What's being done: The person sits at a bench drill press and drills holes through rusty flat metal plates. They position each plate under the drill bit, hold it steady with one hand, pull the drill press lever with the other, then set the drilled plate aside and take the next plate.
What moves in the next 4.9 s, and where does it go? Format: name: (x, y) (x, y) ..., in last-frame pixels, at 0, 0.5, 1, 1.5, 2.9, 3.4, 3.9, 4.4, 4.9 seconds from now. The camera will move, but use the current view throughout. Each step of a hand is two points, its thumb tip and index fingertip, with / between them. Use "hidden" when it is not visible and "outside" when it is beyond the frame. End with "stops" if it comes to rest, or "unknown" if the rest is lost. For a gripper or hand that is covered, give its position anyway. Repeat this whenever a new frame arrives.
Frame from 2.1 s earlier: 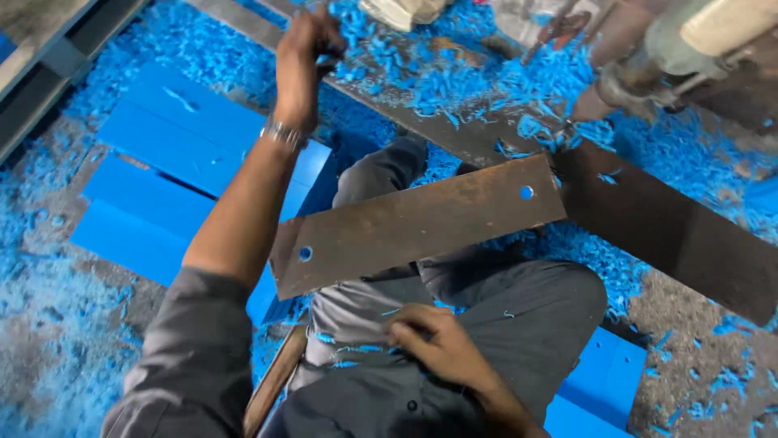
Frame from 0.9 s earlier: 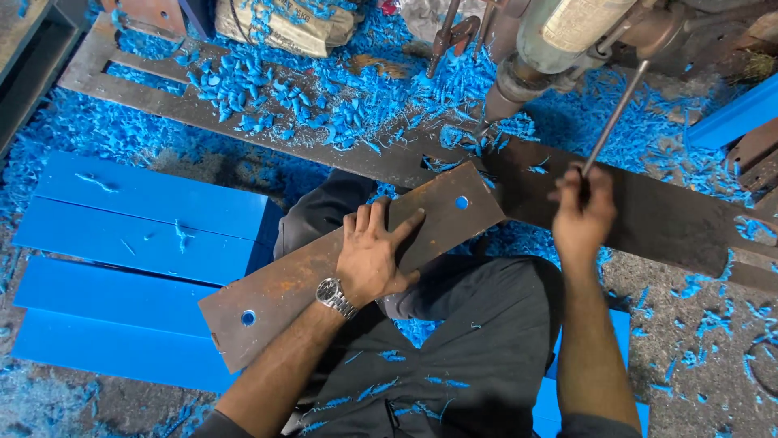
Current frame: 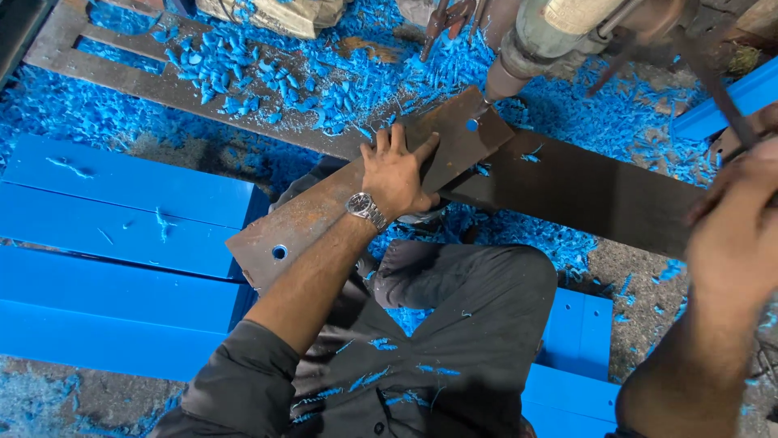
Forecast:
drill press feed lever: (717, 95) (640, 127) (632, 129) (622, 125) (609, 120) (610, 112) (613, 110) (602, 98) (614, 75)
right hand: (764, 177)/(705, 220) (607, 193)/(619, 178) (587, 197)/(595, 199) (572, 192)/(584, 200) (555, 174)/(569, 178) (554, 162)/(570, 166) (551, 149)/(571, 152) (552, 120)/(575, 122) (564, 94)/(605, 85)

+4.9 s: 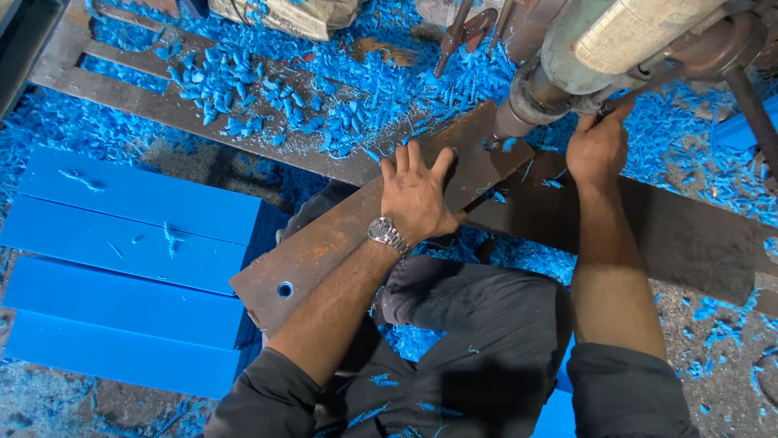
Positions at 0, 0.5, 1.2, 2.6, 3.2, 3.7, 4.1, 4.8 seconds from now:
drill press feed lever: (641, 90) (653, 71) (670, 78) (667, 110) (663, 111) (655, 113) (648, 110) (650, 106)
right hand: (586, 109)/(630, 100) (576, 92)/(591, 81) (614, 32)/(624, 11) (637, 123)/(627, 150) (636, 114)/(620, 142) (635, 107)/(615, 130) (634, 97)/(612, 117) (640, 91)/(616, 107)

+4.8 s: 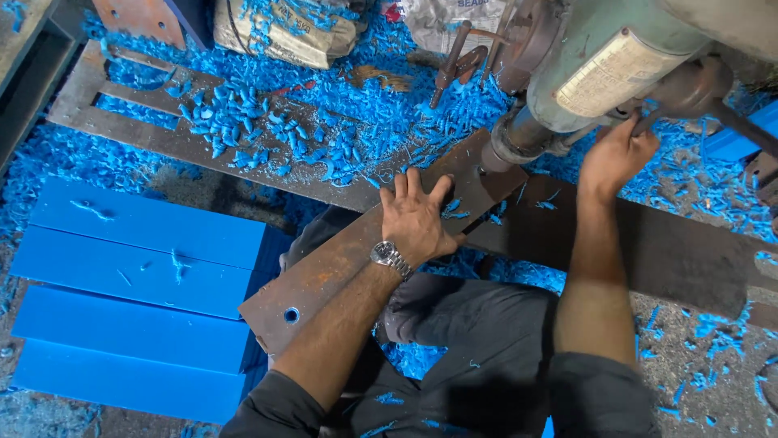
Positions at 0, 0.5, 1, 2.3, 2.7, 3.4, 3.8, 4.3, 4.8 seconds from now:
rusty metal plate with two holes: (384, 242) (384, 248) (367, 266) (377, 347) (363, 376) (371, 377) (341, 406) outside outside
drill press feed lever: (644, 122) (761, 120) (556, 153) (556, 153) (556, 153) hidden hidden hidden hidden
blue plastic block: hidden hidden hidden hidden hidden (372, 331) (348, 384) (344, 397) (343, 395)
left hand: (461, 246)/(445, 178) (462, 250)/(447, 183) (442, 272)/(433, 207) (415, 417)/(460, 358) outside/(453, 415) (414, 425)/(441, 363) (413, 413)/(419, 396) (419, 428)/(433, 386) (422, 427)/(436, 388)
right hand: (633, 108)/(610, 123) outside unknown

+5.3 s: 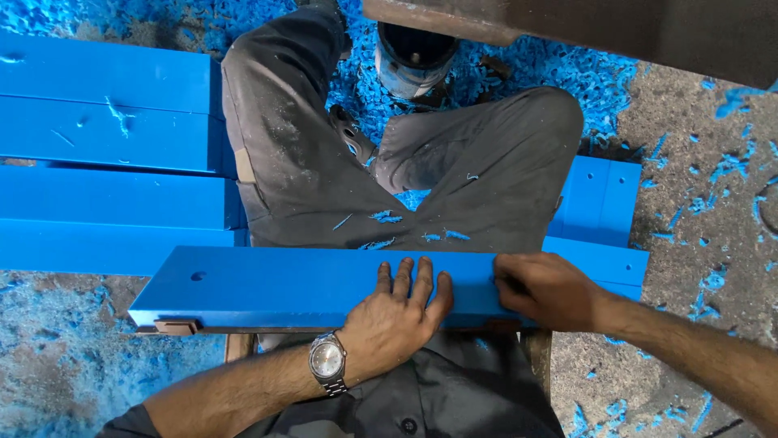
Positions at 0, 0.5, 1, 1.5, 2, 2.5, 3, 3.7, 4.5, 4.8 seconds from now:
rusty metal plate with two holes: (334, 328) (319, 330) (343, 272) (379, 254) (386, 284) (409, 180) (478, 167) (512, 158) (552, 116) (553, 114)
blue plastic block: (334, 287) (318, 286) (342, 245) (360, 257) (379, 269) (399, 282) (425, 274) (670, 357) (626, 218) (608, 206)
left hand: (427, 312)/(437, 274) (419, 306)/(426, 269) (434, 277)/(431, 240) (361, 304)/(376, 211) (353, 332)/(391, 258) (375, 237)/(410, 154) (413, 212)/(447, 135) (469, 176)/(493, 128) (494, 170)/(505, 119) (492, 171)/(502, 120)
right hand: (498, 292)/(507, 282) (575, 314)/(554, 285) (549, 249)/(543, 234) (543, 257)/(551, 238) (552, 277)/(556, 275) (585, 182)/(599, 171) (419, 311)/(422, 229) (663, 415)/(698, 341) (608, 248)/(644, 205) (593, 224)/(619, 184)

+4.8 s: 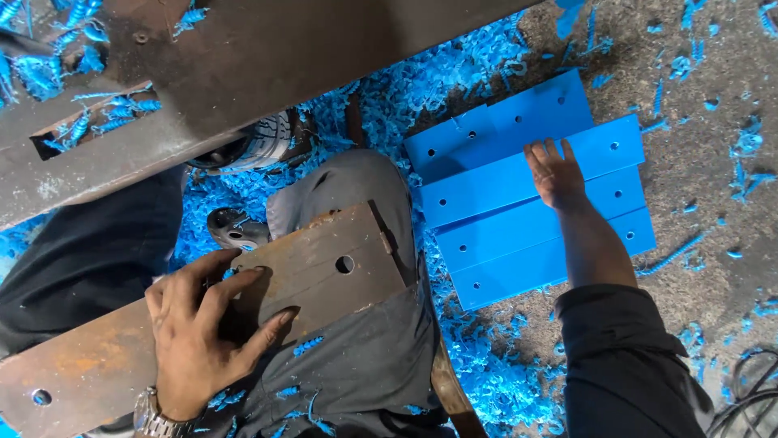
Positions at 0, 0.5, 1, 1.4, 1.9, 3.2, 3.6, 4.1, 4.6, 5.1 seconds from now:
rusty metal plate with two holes: (201, 330) (201, 318) (174, 339) (174, 413) (271, 356) (253, 343) (253, 343) (253, 343) (253, 343) (235, 327)
blue plastic block: (532, 173) (528, 172) (424, 424) stops
left hand: (283, 316)/(252, 269) (281, 304)/(249, 260) (276, 308)/(244, 268) outside/(199, 434) outside outside outside outside outside outside/(46, 419)
right hand: (533, 193)/(535, 139) (512, 189)/(506, 153) (471, 194)/(488, 172) (445, 193)/(453, 174) (272, 364)/(241, 325) outside outside (465, 272)/(453, 255) (497, 264)/(499, 248) (421, 247)/(436, 218)

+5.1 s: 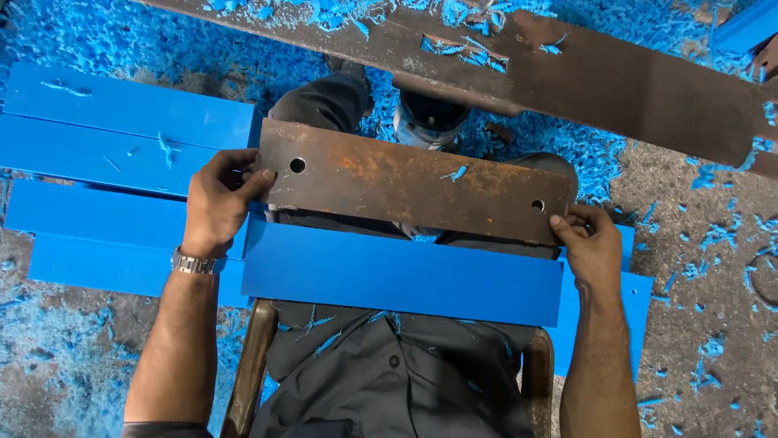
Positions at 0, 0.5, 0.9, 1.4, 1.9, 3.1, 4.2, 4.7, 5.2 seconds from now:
rusty metal plate with two holes: (416, 185) (426, 194) (412, 267) (413, 278) (408, 269) (308, 172) (324, 162) (370, 100) (379, 103)
left hand: (269, 172)/(256, 154) (233, 199)/(213, 177) (241, 271)/(228, 251) (253, 280)/(242, 258) (294, 274)/(256, 221) (327, 220)/(335, 137) (359, 199)/(361, 125) (404, 141)/(407, 55) (466, 113)/(466, 20)
right hand: (553, 217)/(568, 208) (607, 227)/(641, 221) (577, 288)/(591, 275) (567, 302)/(580, 290) (567, 296)/(577, 292) (483, 155)/(479, 147) (757, 93)/(749, 90) unknown

